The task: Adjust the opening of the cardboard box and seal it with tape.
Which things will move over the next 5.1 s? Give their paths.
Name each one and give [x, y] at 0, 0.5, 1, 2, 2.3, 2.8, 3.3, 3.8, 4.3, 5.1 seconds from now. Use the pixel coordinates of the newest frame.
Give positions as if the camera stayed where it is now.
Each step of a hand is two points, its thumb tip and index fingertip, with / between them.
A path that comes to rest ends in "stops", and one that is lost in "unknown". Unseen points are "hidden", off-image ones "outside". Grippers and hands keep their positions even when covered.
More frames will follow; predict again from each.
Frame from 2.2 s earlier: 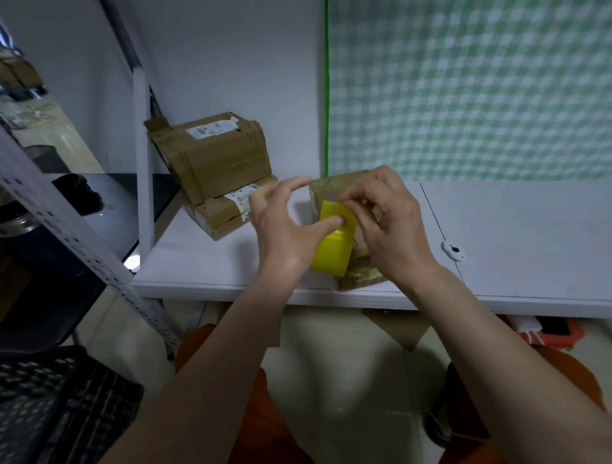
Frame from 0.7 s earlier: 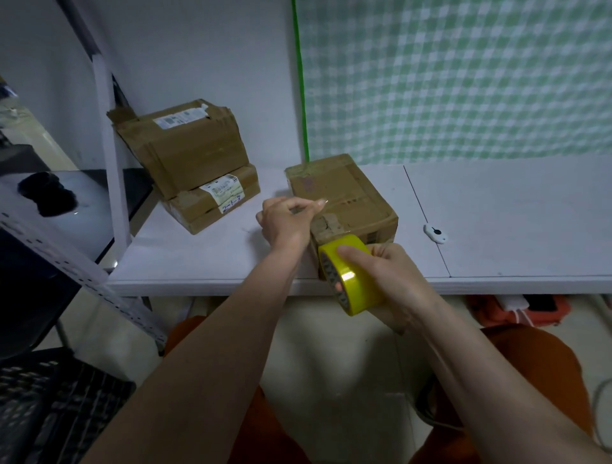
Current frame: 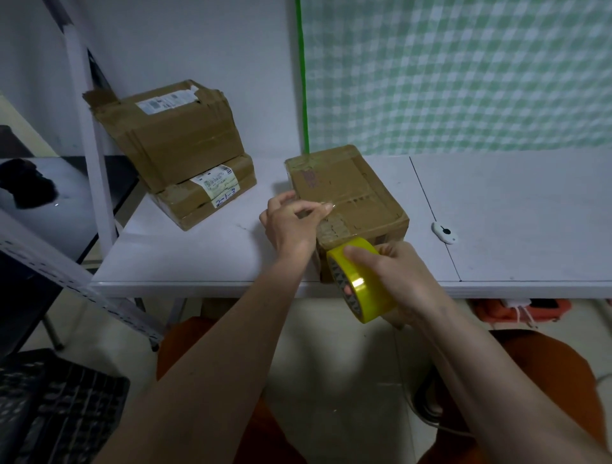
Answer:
yellow tape roll: [360, 279] [358, 280] [360, 281] [362, 284] [360, 282] [356, 281] [366, 273] [389, 253] [388, 182] [355, 200]
closed brown cardboard box: [346, 203] [346, 203] [346, 203] [346, 203] [346, 203] [345, 205] [339, 204] [336, 195] [324, 169] [286, 170]
left hand: [331, 202]/[324, 206] [315, 198]/[268, 188] [330, 219]/[344, 206] [332, 239]/[337, 213] [327, 250]/[346, 230] [318, 266]/[328, 209] [328, 263]/[325, 212] [351, 235]/[341, 196] [340, 171]/[326, 150] [321, 205]/[297, 164]
right hand: [343, 248]/[346, 267] [342, 252]/[345, 267] [345, 253]/[348, 268] [349, 254]/[349, 270] [346, 252]/[345, 267] [336, 301]/[341, 283] [358, 295]/[367, 268] [386, 271]/[419, 256] [396, 192]/[418, 194] [351, 212]/[354, 205]

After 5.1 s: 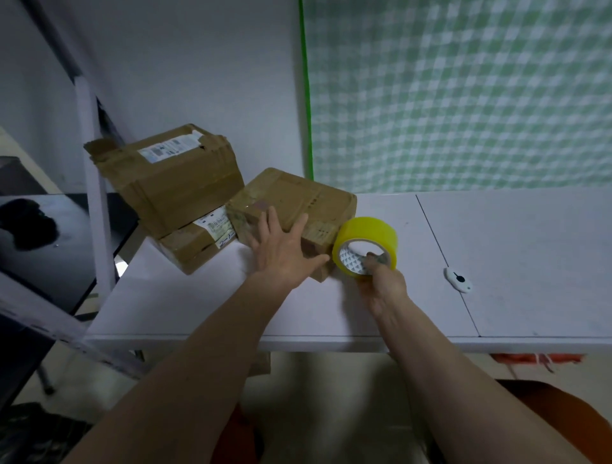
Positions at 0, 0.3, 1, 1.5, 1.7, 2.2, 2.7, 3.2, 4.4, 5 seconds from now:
yellow tape roll: [364, 248] [365, 242] [375, 172] [348, 159] [365, 160] [380, 159] [420, 170] [428, 187] [382, 154] [289, 248]
closed brown cardboard box: [292, 216] [291, 214] [305, 189] [344, 245] [338, 247] [336, 243] [337, 238] [342, 236] [322, 223] [330, 262]
left hand: [329, 255]/[303, 211] [327, 239]/[303, 206] [328, 200]/[301, 177] [358, 226]/[323, 180] [338, 235]/[303, 180] [347, 231]/[310, 173] [357, 235]/[310, 177] [373, 223]/[314, 161] [320, 220]/[258, 193] [300, 297]/[265, 259]
right hand: [360, 261]/[363, 253] [356, 247]/[358, 250] [364, 195]/[361, 194] [366, 166]/[369, 190] [394, 157]/[396, 175] [397, 173]/[389, 187] [417, 190]/[413, 193] [424, 205]/[426, 192] [385, 183]/[384, 182] [300, 247]/[315, 249]

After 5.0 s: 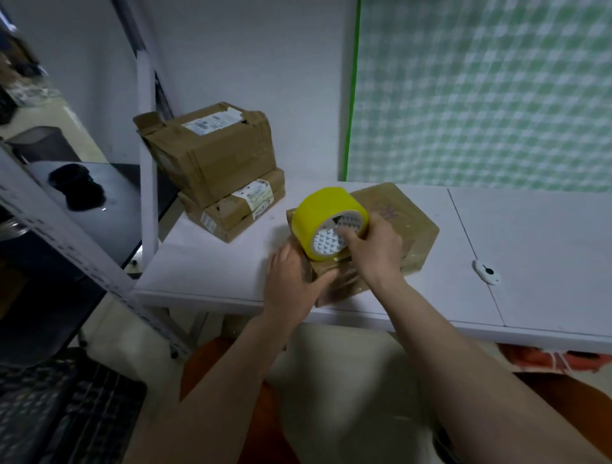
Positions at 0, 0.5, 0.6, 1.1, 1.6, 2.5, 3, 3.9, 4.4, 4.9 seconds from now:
yellow tape roll: [330, 224] [382, 206] [381, 208] [416, 199] [414, 199] [431, 198] [443, 206] [458, 230] [444, 239] [451, 166]
closed brown cardboard box: [368, 239] [352, 247] [352, 246] [364, 239] [365, 232] [364, 234] [356, 239] [355, 239] [351, 239] [355, 213]
left hand: [336, 270]/[305, 232] [358, 257]/[314, 217] [371, 256]/[326, 201] [373, 255]/[324, 195] [388, 244]/[345, 189] [400, 245]/[375, 207] [399, 257]/[375, 218] [412, 252]/[380, 204] [394, 255]/[369, 206] [399, 225]/[360, 165]
right hand: [341, 223]/[354, 227] [390, 211]/[401, 215] [388, 210]/[400, 217] [437, 196]/[438, 201] [421, 203]/[420, 215] [437, 205]/[433, 211] [462, 205]/[456, 211] [458, 238]/[458, 234] [427, 251]/[431, 255] [438, 189]/[431, 196]

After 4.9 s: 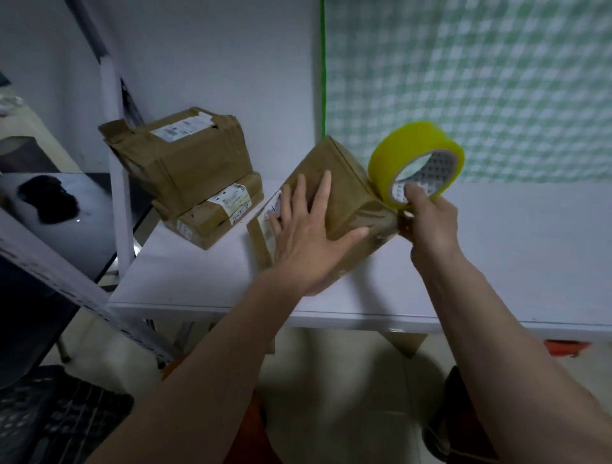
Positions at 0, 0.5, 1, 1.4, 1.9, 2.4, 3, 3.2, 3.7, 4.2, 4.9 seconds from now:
yellow tape roll: [416, 166] [380, 159] [407, 155] [443, 155] [439, 152] [437, 193] [405, 171] [349, 202] [335, 230] [352, 223] [391, 215]
closed brown cardboard box: [323, 216] [359, 236] [359, 233] [359, 231] [359, 230] [354, 229] [362, 227] [357, 246] [343, 253] [343, 250] [349, 242]
left hand: [367, 226]/[327, 168] [374, 217]/[332, 174] [394, 211]/[342, 160] [384, 208]/[333, 144] [408, 205]/[360, 130] [406, 213]/[361, 145] [378, 228]/[323, 174] [354, 255]/[303, 203] [320, 278]/[289, 242] [345, 266]/[306, 227] [374, 261]/[329, 198]
right hand: [404, 188]/[398, 195] [408, 164]/[411, 188] [411, 172]/[407, 174] [460, 158]/[457, 161] [444, 172]/[434, 174] [436, 208]/[422, 214] [405, 183]/[420, 174] [363, 209]/[375, 206] [354, 226]/[361, 237] [360, 226]/[376, 231] [401, 215]/[406, 217]

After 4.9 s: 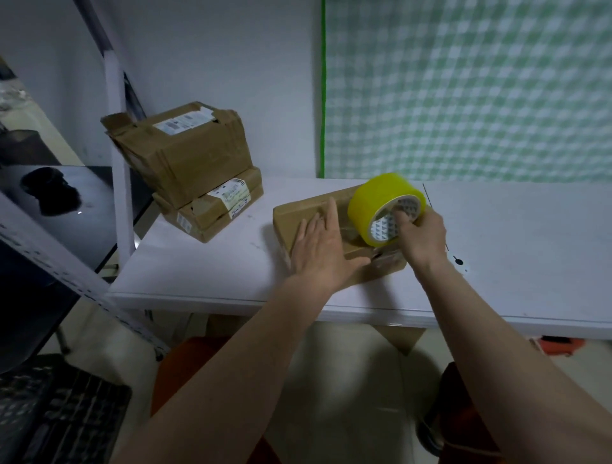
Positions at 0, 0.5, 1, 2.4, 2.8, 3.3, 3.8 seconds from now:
yellow tape roll: [386, 209] [417, 201] [414, 200] [439, 222] [434, 226] [412, 260] [387, 262]
closed brown cardboard box: [344, 235] [349, 232] [350, 229] [346, 230] [337, 234] [327, 221] [338, 203]
left hand: [369, 254]/[326, 192] [368, 253]/[324, 193] [384, 247]/[351, 188] [386, 244]/[372, 200] [374, 250]/[368, 207] [342, 237]/[363, 205] [327, 205]/[343, 184]
right hand: [397, 209]/[402, 212] [443, 196]/[441, 197] [432, 200]/[424, 197] [422, 232]/[425, 234] [413, 241]/[412, 244] [430, 262]/[439, 235] [387, 285]/[399, 263]

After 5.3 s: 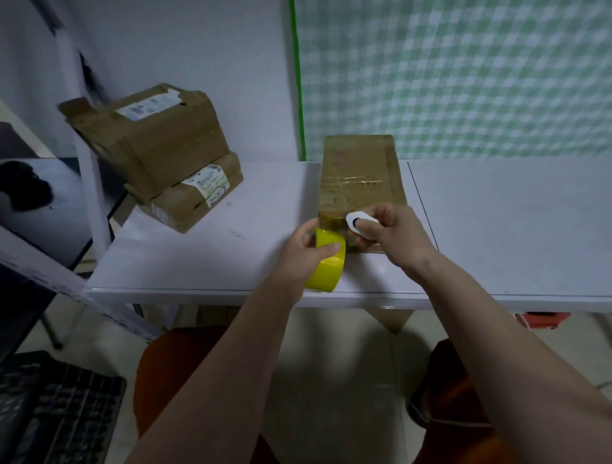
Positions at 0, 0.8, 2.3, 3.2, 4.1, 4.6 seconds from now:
yellow tape roll: [326, 260] [330, 265] [338, 270] [326, 267] [321, 271] [257, 254]
small white box cutter: [361, 223] [335, 227] [359, 234] hidden hidden [370, 251]
left hand: [340, 246]/[331, 220] [342, 255]/[328, 213] [350, 255]/[338, 220] [338, 265]/[317, 206] [331, 272]/[309, 211] [283, 272]/[289, 247]
right hand: [357, 223]/[352, 225] [339, 223]/[342, 221] [359, 234]/[361, 231] [343, 239]/[332, 243] [329, 235]/[326, 242] [311, 257]/[302, 253]

